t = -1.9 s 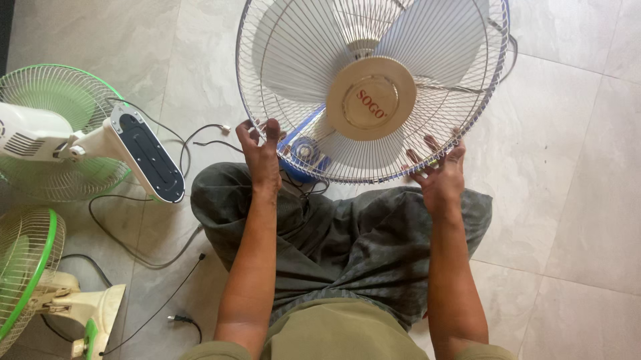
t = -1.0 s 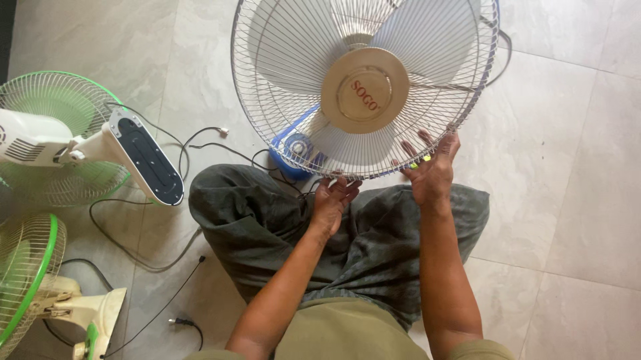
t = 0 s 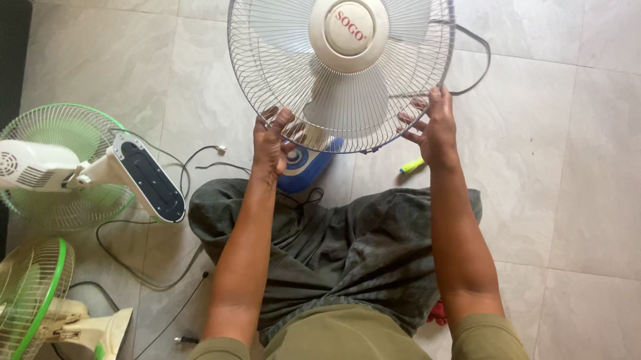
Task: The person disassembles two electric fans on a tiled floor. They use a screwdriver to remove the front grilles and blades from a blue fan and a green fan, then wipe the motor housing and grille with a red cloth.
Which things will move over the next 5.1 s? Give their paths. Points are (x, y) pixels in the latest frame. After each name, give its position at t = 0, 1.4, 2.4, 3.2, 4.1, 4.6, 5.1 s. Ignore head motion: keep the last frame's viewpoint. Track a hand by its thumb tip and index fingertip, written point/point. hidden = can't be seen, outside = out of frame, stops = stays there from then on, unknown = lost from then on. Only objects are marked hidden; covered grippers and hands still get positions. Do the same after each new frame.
blue and white SOGO fan: (340, 70) (337, 83) (344, 114) (340, 125) stops
yellow-green handled screwdriver: (414, 165) (419, 127) (404, 115) (394, 124) (389, 126) (385, 123) (384, 123)
left hand: (287, 112)/(280, 107) (311, 108)/(310, 115) (341, 171)/(368, 182) (368, 88)/(369, 88) (359, 80)/(359, 79) stops
right hand: (436, 91)/(435, 84) (412, 138)/(425, 134) (363, 142)/(385, 108) (367, 143)/(384, 135) (385, 137)/(390, 133) (385, 140)/(384, 136) (386, 139)/(378, 137)

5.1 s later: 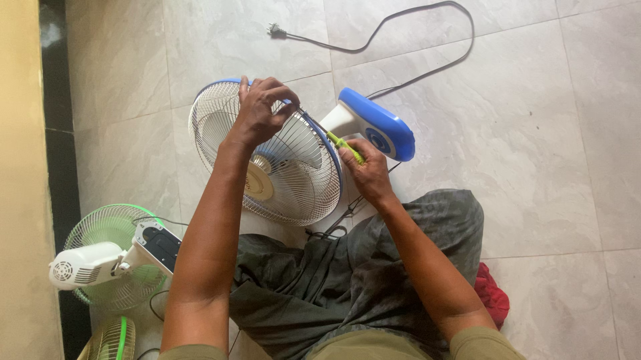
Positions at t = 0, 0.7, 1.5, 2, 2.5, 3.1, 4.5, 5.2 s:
left hand: (296, 108)/(296, 109) (297, 108)/(297, 109) (296, 108)/(296, 108) (295, 107)/(295, 107) (296, 108)/(297, 108) (297, 107)/(297, 109) (293, 112)/(296, 95) (295, 115)/(293, 107)

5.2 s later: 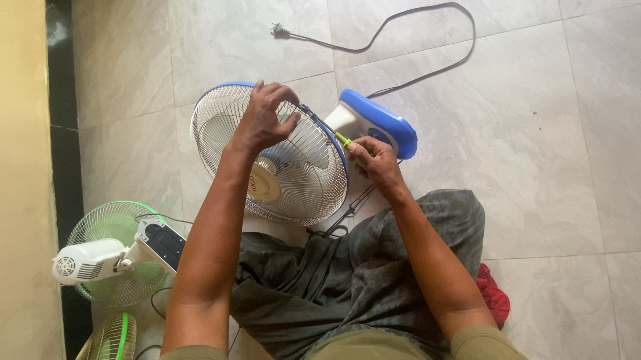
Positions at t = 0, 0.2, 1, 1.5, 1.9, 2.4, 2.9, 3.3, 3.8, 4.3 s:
blue and white SOGO fan: (297, 151) (297, 151) (299, 152) (298, 149) (306, 147) (303, 133) (313, 110) (324, 103) (438, 75) (623, 84)
yellow-green handled screwdriver: (340, 137) (340, 137) (341, 139) (367, 135) (365, 138) (363, 108) (390, 63) (420, 63) (555, 85) outside
left hand: (299, 115)/(297, 107) (299, 116)/(299, 109) (300, 116)/(301, 111) (303, 115)/(299, 98) (216, 139)/(195, 133) (206, 178)/(224, 182) (227, 148)/(223, 147) (236, 139)/(235, 135) (337, 100)/(318, 89) (287, 159)/(285, 146)
right hand: (351, 146)/(348, 150) (354, 141)/(348, 154) (356, 139)/(348, 154) (348, 149)/(354, 154) (344, 153)/(356, 145) (346, 123)/(356, 116) (376, 76)/(381, 81) (405, 94)/(426, 75) (520, 106)/(551, 100) (635, 169)/outside

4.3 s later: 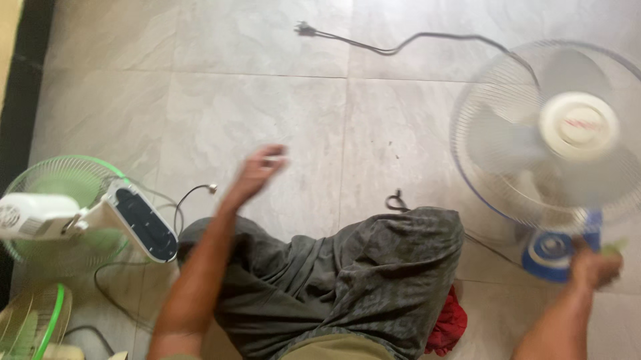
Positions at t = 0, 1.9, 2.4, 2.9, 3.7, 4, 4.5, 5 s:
blue and white SOGO fan: (563, 160) (584, 229) stops
yellow-green handled screwdriver: (612, 248) hidden hidden (496, 194) (355, 133) (364, 126) (335, 68) (310, 52)
green fan with bright white body: (78, 216) (84, 197) (156, 141) (233, 116) (261, 133) (271, 147) (271, 136) (268, 138)
left hand: (284, 161)/(283, 148) (69, 180)/(3, 191) (161, 119)/(105, 113) (254, 90)/(200, 78) (276, 143)/(248, 123) (260, 142)/(242, 127) (268, 119)/(250, 106) (297, 143)/(283, 145)

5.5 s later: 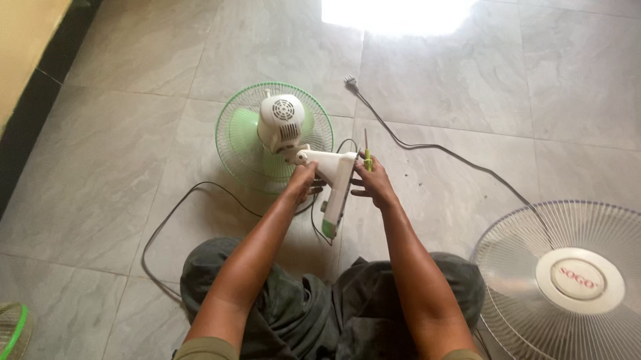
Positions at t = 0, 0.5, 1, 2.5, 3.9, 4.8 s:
yellow-green handled screwdriver: (368, 154) (341, 144) (353, 147) stops
green fan with bright white body: (286, 145) (274, 117) (275, 116) (280, 115) (292, 114) (293, 115)
left hand: (316, 162)/(319, 169) (310, 136)/(309, 146) (309, 131)/(316, 144) (296, 123)/(310, 134) (298, 120)/(316, 128) (299, 122)/(316, 129)
right hand: (357, 162)/(361, 154) (331, 150)/(337, 137) (346, 157)/(350, 153) (349, 149)/(352, 144) stops

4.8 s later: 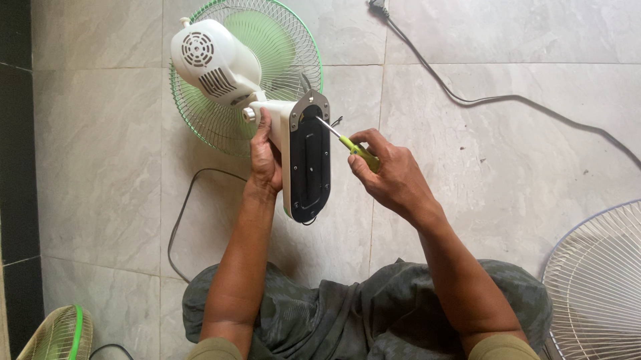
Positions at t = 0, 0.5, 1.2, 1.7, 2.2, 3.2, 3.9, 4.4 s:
yellow-green handled screwdriver: (348, 142) (373, 141) (366, 135) (351, 142) (351, 144) (358, 141) (325, 184) (336, 167)
green fan with bright white body: (249, 98) (252, 103) (257, 106) (258, 107) (259, 108) (260, 112) (261, 116) (260, 117)
left hand: (262, 109)/(294, 107) (277, 116)/(303, 116) (290, 121)/(307, 119) (286, 121)/(297, 118) (326, 162)/(334, 162) (313, 142)/(311, 131) (286, 125)/(292, 124) (290, 129)/(287, 122)
right hand: (350, 157)/(353, 145) (380, 155)/(386, 145) (362, 150)/(375, 141) (336, 158)/(356, 151) (337, 159)/(358, 149) (343, 154)/(356, 155) (322, 199)/(335, 196) (328, 182)/(344, 182)

